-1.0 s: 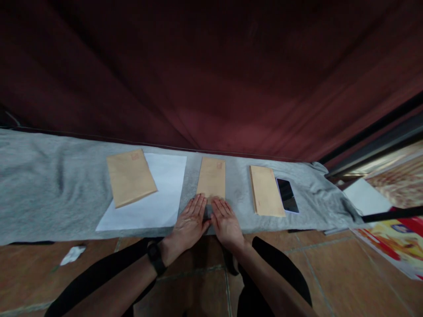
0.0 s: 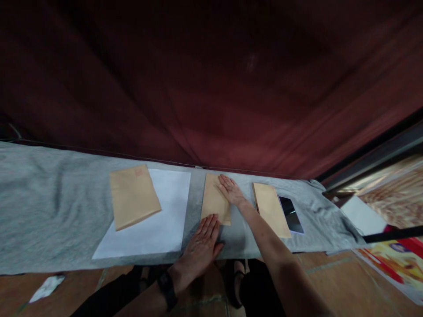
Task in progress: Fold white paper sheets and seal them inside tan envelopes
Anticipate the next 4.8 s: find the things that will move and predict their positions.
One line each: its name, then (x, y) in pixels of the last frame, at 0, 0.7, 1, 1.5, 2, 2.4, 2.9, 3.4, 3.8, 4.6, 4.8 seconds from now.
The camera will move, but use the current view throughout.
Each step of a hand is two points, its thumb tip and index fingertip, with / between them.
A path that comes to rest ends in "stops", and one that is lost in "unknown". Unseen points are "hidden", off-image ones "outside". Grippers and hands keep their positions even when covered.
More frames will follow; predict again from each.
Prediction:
tan paper envelope: (216, 197) (216, 197) (216, 197) (216, 197) (216, 197) (216, 197) (217, 199) (217, 198) (222, 189) (221, 201) (220, 207)
left hand: (220, 244)/(221, 224) (223, 244)/(222, 222) (223, 246)/(219, 225) (220, 246)/(220, 227) (212, 241)/(217, 223) (207, 234)/(203, 220) (208, 222)/(205, 214) (207, 216)/(203, 221) (218, 210)/(215, 211) (219, 224)/(214, 227) (213, 228)/(210, 231)
right hand: (220, 186)/(219, 178) (204, 201)/(201, 190) (205, 218)/(200, 207) (213, 218)/(207, 211) (212, 243)/(218, 221) (212, 242)/(223, 221) (213, 231)/(221, 220) (215, 229)/(220, 218) (231, 217)/(227, 214) (226, 231)/(219, 236) (240, 221)/(233, 223)

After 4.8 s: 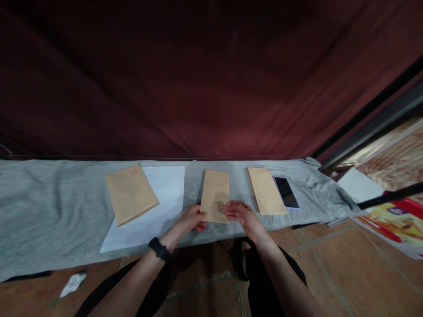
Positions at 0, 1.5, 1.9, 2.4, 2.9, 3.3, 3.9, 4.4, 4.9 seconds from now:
left hand: (209, 214)/(207, 217) (226, 240)/(231, 220) (226, 239)/(230, 219) (225, 242)/(228, 219) (223, 249)/(230, 223) (221, 247)/(231, 225) (219, 245)/(228, 228) (218, 241)/(226, 234) (198, 202)/(201, 195)
right hand: (232, 204)/(227, 207) (217, 182)/(215, 174) (211, 186)/(208, 176) (207, 199)/(203, 189) (209, 195)/(205, 187) (210, 184)/(208, 175) (209, 206)/(204, 195) (212, 215)/(204, 207) (213, 230)/(207, 214)

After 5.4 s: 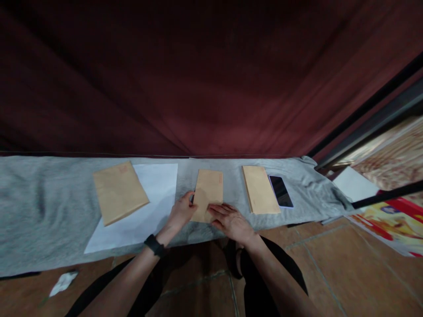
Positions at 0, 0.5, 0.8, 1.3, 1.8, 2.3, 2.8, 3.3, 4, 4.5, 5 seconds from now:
tan paper envelope: (208, 195) (215, 197) stops
left hand: (196, 207)/(197, 195) (208, 213)/(205, 198) (206, 213)/(203, 197) (223, 194)/(225, 183) (225, 192)/(228, 183) (228, 221)/(231, 207) (211, 245)/(216, 223) (211, 252)/(214, 228) (209, 251)/(217, 229) (213, 247)/(214, 230) (221, 233)/(219, 225)
right hand: (212, 224)/(206, 211) (226, 219)/(218, 210) (220, 219)/(217, 204) (212, 222)/(215, 207) (219, 223)/(215, 211) (235, 210)/(229, 211) (210, 251)/(214, 226) (227, 248)/(229, 227) (221, 245)/(220, 226) (237, 232)/(232, 220) unknown

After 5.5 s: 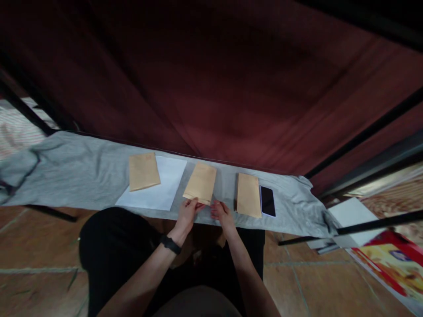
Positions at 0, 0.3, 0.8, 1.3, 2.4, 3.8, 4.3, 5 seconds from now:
tan paper envelope: (201, 183) (206, 192) (209, 189) stops
left hand: (200, 197)/(201, 203) (209, 206)/(208, 211) (211, 221)/(213, 209) (205, 224)/(210, 211) (217, 181)/(220, 175) (209, 223)/(213, 207) (202, 221)/(210, 207) (205, 226)/(207, 208)
right hand: (217, 203)/(213, 202) (216, 207)/(216, 205) (219, 207)/(218, 207) (206, 220)/(206, 208) (213, 222)/(210, 209) (214, 224)/(211, 211) (203, 222)/(206, 209) (215, 223)/(215, 211)

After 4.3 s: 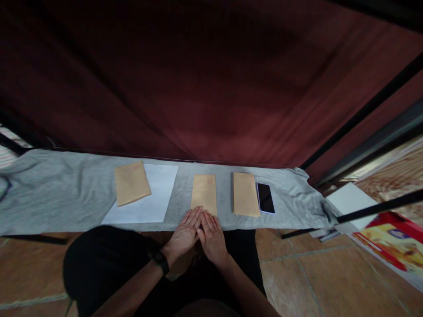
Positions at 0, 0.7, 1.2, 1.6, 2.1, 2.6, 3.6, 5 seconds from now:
left hand: (198, 229)/(205, 213) (202, 233)/(202, 215) (198, 234)/(206, 216) (200, 234)/(201, 215) (193, 234)/(197, 216) (209, 224)/(209, 208) (213, 195)/(217, 186) (202, 235)/(204, 217)
right hand: (199, 231)/(201, 216) (212, 230)/(211, 216) (206, 227)/(207, 214) (211, 228)/(212, 214) (207, 231)/(207, 216) (212, 233)/(207, 218) (215, 233)/(208, 218) (206, 231)/(206, 217)

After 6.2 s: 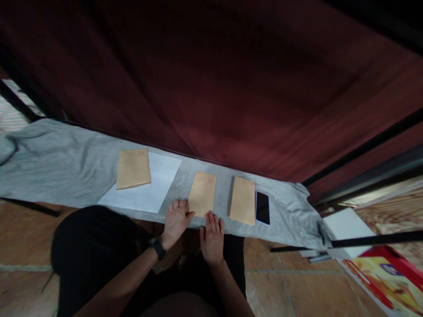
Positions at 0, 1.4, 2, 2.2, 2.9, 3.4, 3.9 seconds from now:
tan paper envelope: (202, 194) (210, 187) (207, 193) (204, 193) stops
left hand: (192, 212)/(186, 207) (196, 197)/(196, 202) (200, 210)/(198, 207) (196, 209)/(194, 205) (207, 191)/(207, 181) (214, 188)/(217, 180) (213, 202)/(218, 193)
right hand: (205, 228)/(206, 215) (213, 210)/(209, 211) (205, 218)/(203, 219) (209, 222)/(205, 218) (210, 226)/(206, 215) stops

